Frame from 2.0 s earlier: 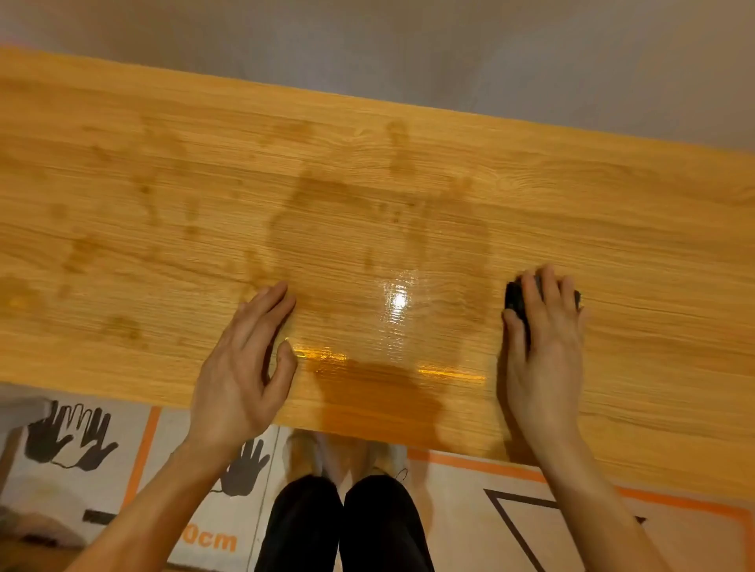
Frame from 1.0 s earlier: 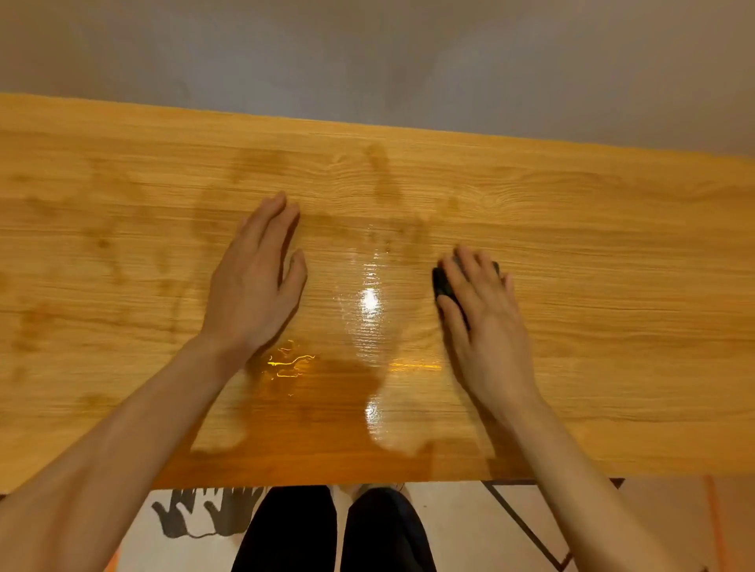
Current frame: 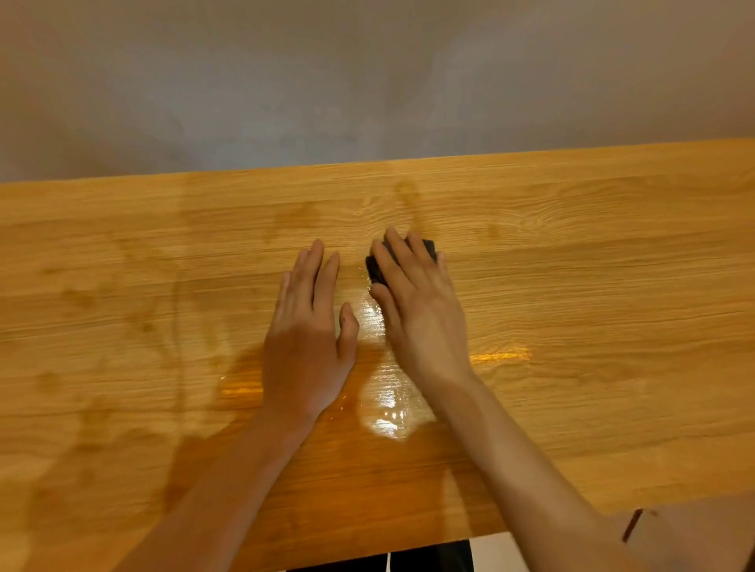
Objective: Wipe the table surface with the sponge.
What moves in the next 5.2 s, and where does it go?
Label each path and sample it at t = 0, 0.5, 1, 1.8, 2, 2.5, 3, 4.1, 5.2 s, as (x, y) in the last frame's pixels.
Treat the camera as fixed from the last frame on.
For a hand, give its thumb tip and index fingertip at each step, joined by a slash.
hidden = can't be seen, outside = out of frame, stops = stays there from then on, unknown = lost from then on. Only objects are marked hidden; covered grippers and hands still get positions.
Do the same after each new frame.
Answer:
black sponge: (401, 263) (378, 235) (404, 212) (512, 182) (468, 170) (461, 154) (501, 144) (250, 160) (285, 172)
left hand: (339, 302)/(328, 255) (344, 302)/(330, 255) (343, 287)/(325, 242) (334, 226)/(314, 185) (333, 227)/(314, 183) (330, 226)/(310, 184) (333, 226)/(311, 187) (223, 271)/(200, 225) (218, 266)/(201, 221)
right hand: (380, 279)/(381, 242) (352, 253)/(355, 217) (383, 224)/(384, 195) (485, 202)/(489, 162) (442, 195)/(444, 151) (438, 160)/(443, 158) (487, 116)/(496, 148) (213, 147)/(231, 152) (264, 177)/(264, 145)

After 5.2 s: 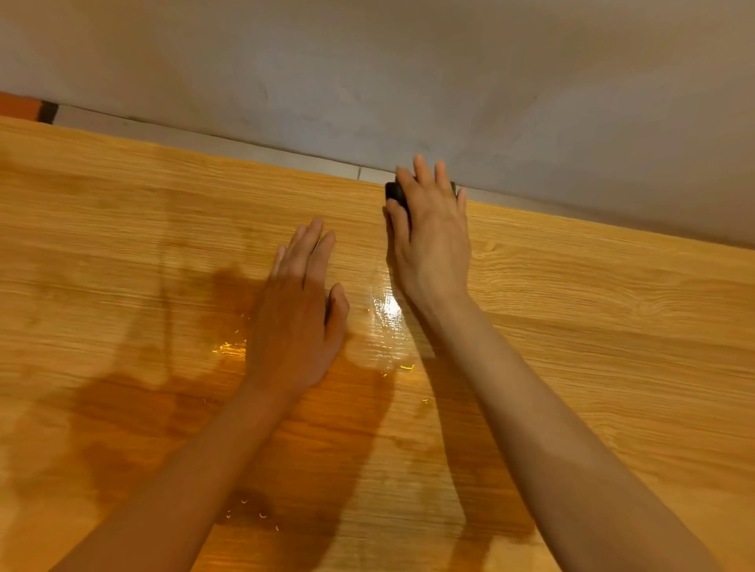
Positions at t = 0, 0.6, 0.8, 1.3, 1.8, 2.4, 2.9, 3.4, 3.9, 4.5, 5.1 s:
black sponge: (420, 199) (448, 276) (452, 285) (463, 297) (571, 327) (538, 368) (551, 384) (549, 425) (553, 464) (558, 510) (543, 551)
left hand: (336, 281)/(326, 229) (335, 282)/(326, 232) (335, 280)/(326, 230) (330, 278)/(320, 230) (332, 279)/(322, 232) (333, 280)/(322, 230) (319, 345)/(316, 291) (303, 421)/(295, 361) (306, 425)/(297, 362) (303, 420)/(295, 366) (296, 467)/(289, 404)
right hand: (400, 201)/(405, 167) (426, 286)/(436, 247) (434, 296)/(438, 250) (441, 302)/(452, 263) (550, 327)/(564, 294) (517, 366)/(535, 334) (533, 382)/(553, 347) (533, 423)/(552, 381) (539, 469)/(556, 417) (539, 520)/(566, 472) (523, 556)/(560, 512)

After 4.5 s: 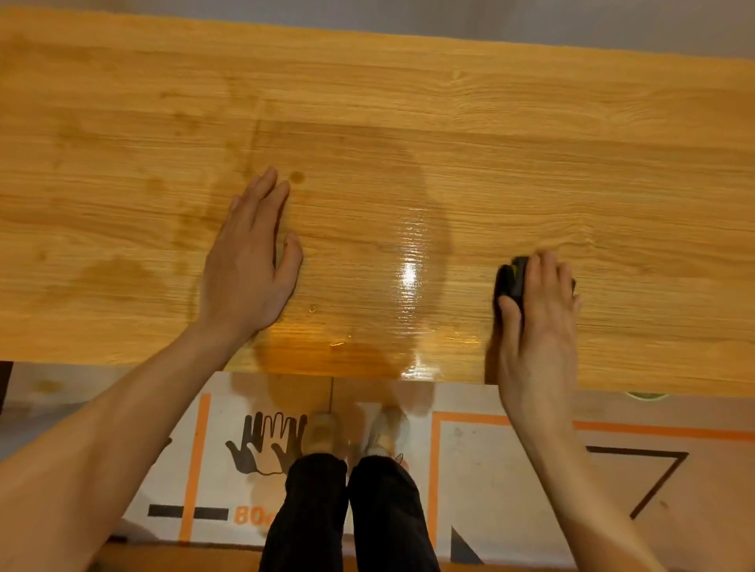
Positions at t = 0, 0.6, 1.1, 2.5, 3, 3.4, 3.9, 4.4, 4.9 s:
black sponge: (533, 287) (521, 321) (529, 355) (387, 371) (257, 366) (377, 376) (385, 371) (396, 318) (271, 255)
left hand: (290, 228)/(280, 182) (286, 260)/(277, 212) (285, 279)/(276, 227) (284, 283)/(277, 228) (186, 285)/(190, 240) (187, 288)/(192, 242) (187, 286)/(190, 237) (181, 284)/(176, 238) (184, 283)/(178, 235)
right hand: (514, 295)/(540, 255) (500, 324)/(535, 287) (512, 358)/(548, 324) (392, 379)/(398, 354) (251, 377)/(235, 346) (372, 388)/(369, 350) (387, 389)/(381, 336) (377, 339)/(386, 293) (250, 278)/(244, 239)

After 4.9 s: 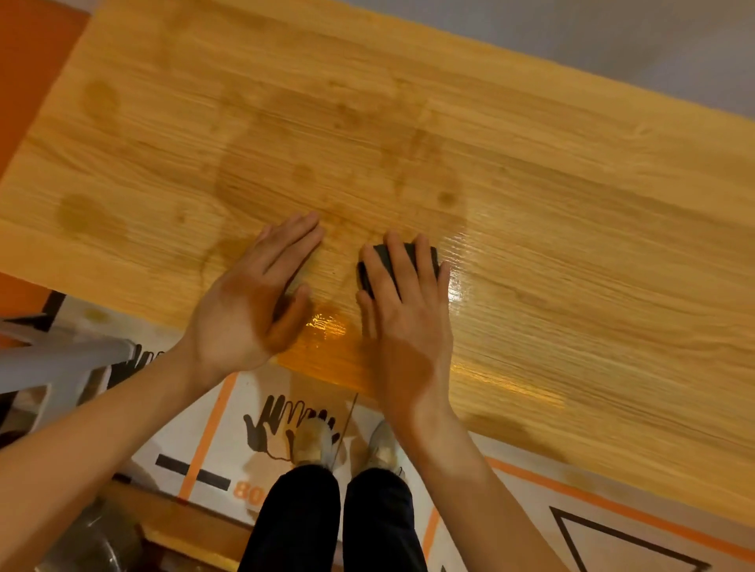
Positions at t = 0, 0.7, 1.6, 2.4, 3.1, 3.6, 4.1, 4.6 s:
black sponge: (399, 271) (359, 330) (388, 303) (402, 158) (422, 64) (417, 122) (451, 131) (532, 137)
left hand: (312, 281)/(314, 228) (308, 280)/(319, 225) (306, 276)/(320, 220) (313, 135)/(308, 82) stops
right hand: (371, 289)/(376, 249) (330, 353)/(336, 304) (357, 311)/(380, 267) (375, 174)/(378, 140) (396, 71)/(401, 49) (388, 128)/(404, 95) (417, 127)/(443, 103) (499, 133)/(524, 109)

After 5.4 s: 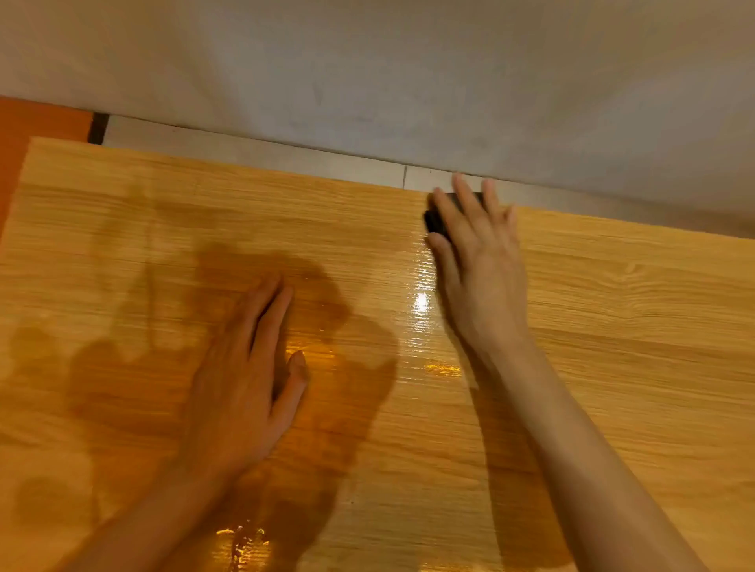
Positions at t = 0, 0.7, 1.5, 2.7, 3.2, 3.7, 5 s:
black sponge: (460, 215) (499, 193) (349, 166) (299, 176) (349, 196) (376, 214) (253, 379)
left hand: (302, 349)/(283, 285) (221, 252)/(202, 201) (219, 252)/(196, 196) (204, 243)/(196, 193) (206, 245)/(196, 195) (191, 308)/(181, 255) (182, 357)/(170, 296)
right hand: (437, 231)/(442, 191) (479, 175)/(490, 189) (313, 140)/(340, 169) (277, 188)/(285, 143) (323, 203)/(352, 168) (342, 219)/(362, 183) (213, 385)/(244, 335)

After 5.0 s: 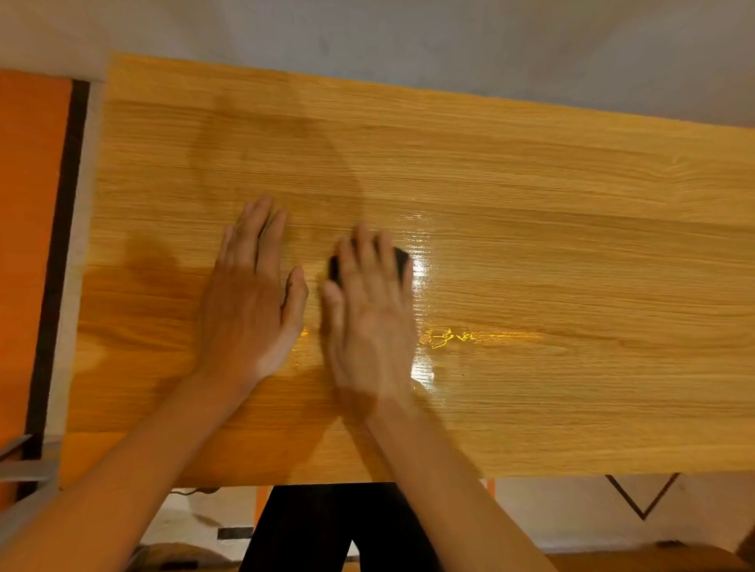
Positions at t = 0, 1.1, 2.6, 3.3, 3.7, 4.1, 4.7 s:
black sponge: (369, 271) (398, 336) (519, 420) (396, 455) (436, 473) (445, 478) (397, 469)
left hand: (296, 260)/(274, 205) (296, 369)/(269, 311) (293, 371)/(267, 317) (290, 366)/(263, 310) (289, 370)/(273, 316) (192, 399)/(196, 341) (178, 387)/(191, 340)
right hand: (339, 275)/(353, 235) (366, 349)/(378, 303) (496, 420)/(519, 383) (366, 462)/(370, 422) (402, 477)/(425, 422) (415, 476)/(441, 434) (371, 472)/(391, 431)

